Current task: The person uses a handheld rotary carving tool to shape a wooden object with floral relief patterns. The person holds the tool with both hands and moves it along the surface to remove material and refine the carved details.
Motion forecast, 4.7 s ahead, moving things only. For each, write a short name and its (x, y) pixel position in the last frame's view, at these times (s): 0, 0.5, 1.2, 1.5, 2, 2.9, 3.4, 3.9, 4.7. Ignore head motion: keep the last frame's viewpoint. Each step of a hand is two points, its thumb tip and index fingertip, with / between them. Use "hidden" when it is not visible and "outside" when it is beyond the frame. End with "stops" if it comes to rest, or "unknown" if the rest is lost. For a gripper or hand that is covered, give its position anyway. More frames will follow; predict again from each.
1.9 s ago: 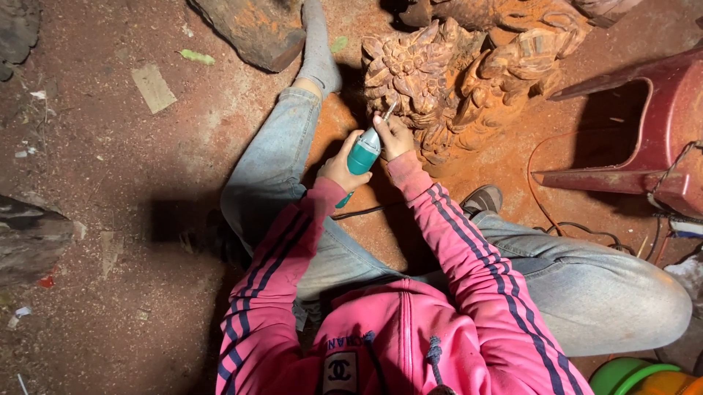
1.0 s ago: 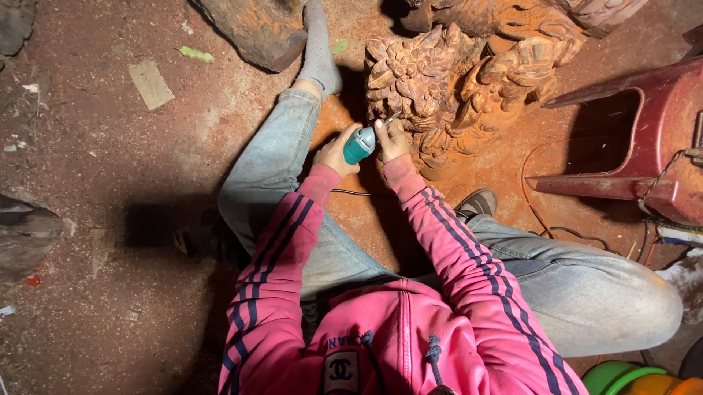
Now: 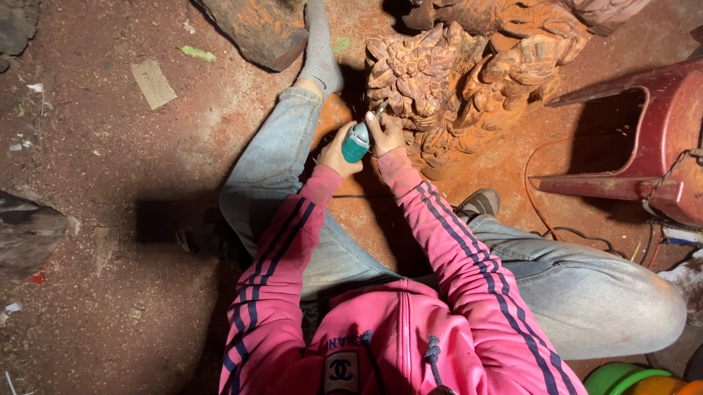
teal rotary carving tool: (355, 146) (362, 158) (403, 178) (403, 177) (404, 177) (404, 177) (402, 178) stops
left hand: (364, 162)/(356, 121) (367, 178)/(362, 137) (424, 187)/(409, 170) (424, 185)/(409, 168) (424, 187)/(410, 170) (426, 184)/(412, 171) (425, 183)/(409, 168) (425, 184)/(407, 169) (419, 183)/(404, 168)
right hand: (368, 117)/(369, 123) (377, 125)/(378, 135) (392, 130)/(404, 145) (390, 129)/(405, 146) (385, 129)/(402, 142) (385, 130)/(403, 136) (388, 132)/(405, 138) (389, 136)/(409, 145) (390, 125)/(403, 145)

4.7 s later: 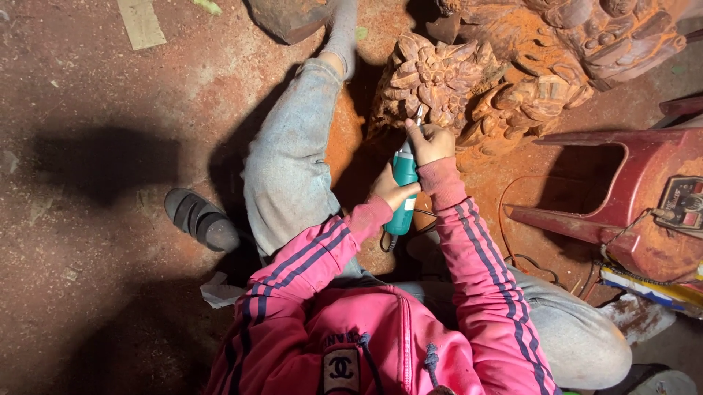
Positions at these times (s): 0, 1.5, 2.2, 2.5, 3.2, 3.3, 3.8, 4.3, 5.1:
teal rotary carving tool: (404, 174) (399, 167) (396, 162) (393, 164) (403, 173) (402, 169) (399, 156) (397, 155) (404, 155)
left hand: (421, 188)/(407, 170) (418, 178)/(403, 161) (419, 173)/(403, 156) (417, 173)/(401, 157) (429, 182)/(400, 136) (425, 183)/(399, 132) (419, 178)/(406, 109) (412, 182)/(405, 111) (424, 180)/(410, 111)
right hand: (409, 123)/(415, 146) (399, 113)/(406, 136) (401, 108)/(410, 135) (396, 107)/(409, 136) (411, 114)/(405, 138) (408, 110)/(402, 134) (415, 98)/(404, 120) stops

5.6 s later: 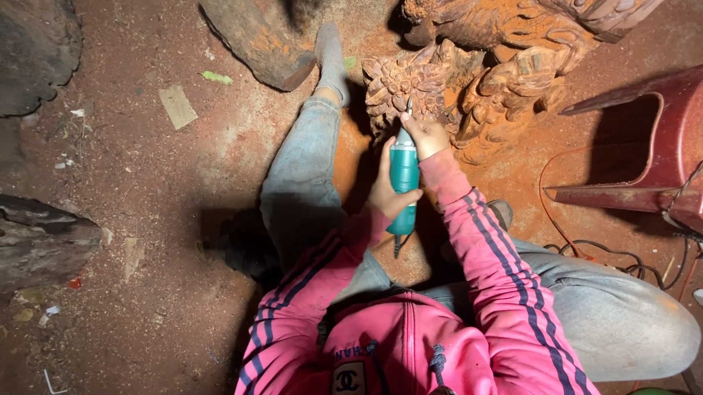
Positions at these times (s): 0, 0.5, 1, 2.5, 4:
teal rotary carving tool: (404, 172) (412, 169) (408, 168) (386, 169) (404, 171)
left hand: (431, 190)/(398, 135) (436, 182)/(399, 132) (432, 183)/(398, 131) (405, 191)/(381, 131) (427, 189)/(389, 139)

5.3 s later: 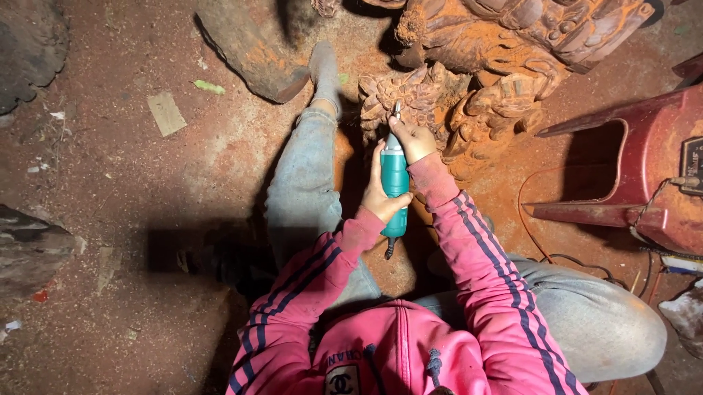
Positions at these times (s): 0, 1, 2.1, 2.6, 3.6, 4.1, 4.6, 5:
teal rotary carving tool: (394, 177) (393, 176) (360, 171) (358, 169) (426, 183) stops
left hand: (418, 190)/(385, 137) (416, 195)/(385, 138) (368, 198)/(374, 132) (365, 199)/(374, 133) (453, 187)/(407, 148) (453, 183)/(404, 149) stops
right hand: (390, 122)/(392, 143) (390, 119)/(390, 136) (391, 119)/(389, 126) (389, 120)/(389, 125) (400, 132)/(412, 153) stops

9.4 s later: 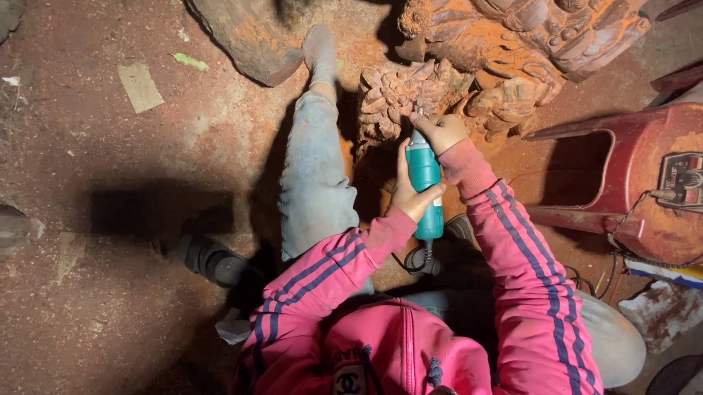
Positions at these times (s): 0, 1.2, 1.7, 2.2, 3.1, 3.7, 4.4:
teal rotary carving tool: (424, 173) (370, 159) (376, 192) (374, 180) (362, 182) (340, 149) (335, 150)
left hand: (454, 183)/(414, 136) (388, 187)/(393, 123) (399, 200)/(371, 155) (397, 185)/(367, 138) (388, 191)/(359, 145) (354, 178)/(362, 115) (352, 178)/(358, 116)
right hand: (408, 113)/(424, 140) (403, 112)/(394, 126) (371, 142)/(377, 164) (376, 124)/(378, 148) (361, 130)/(367, 154) (378, 112)/(363, 125) (371, 113)/(360, 125)

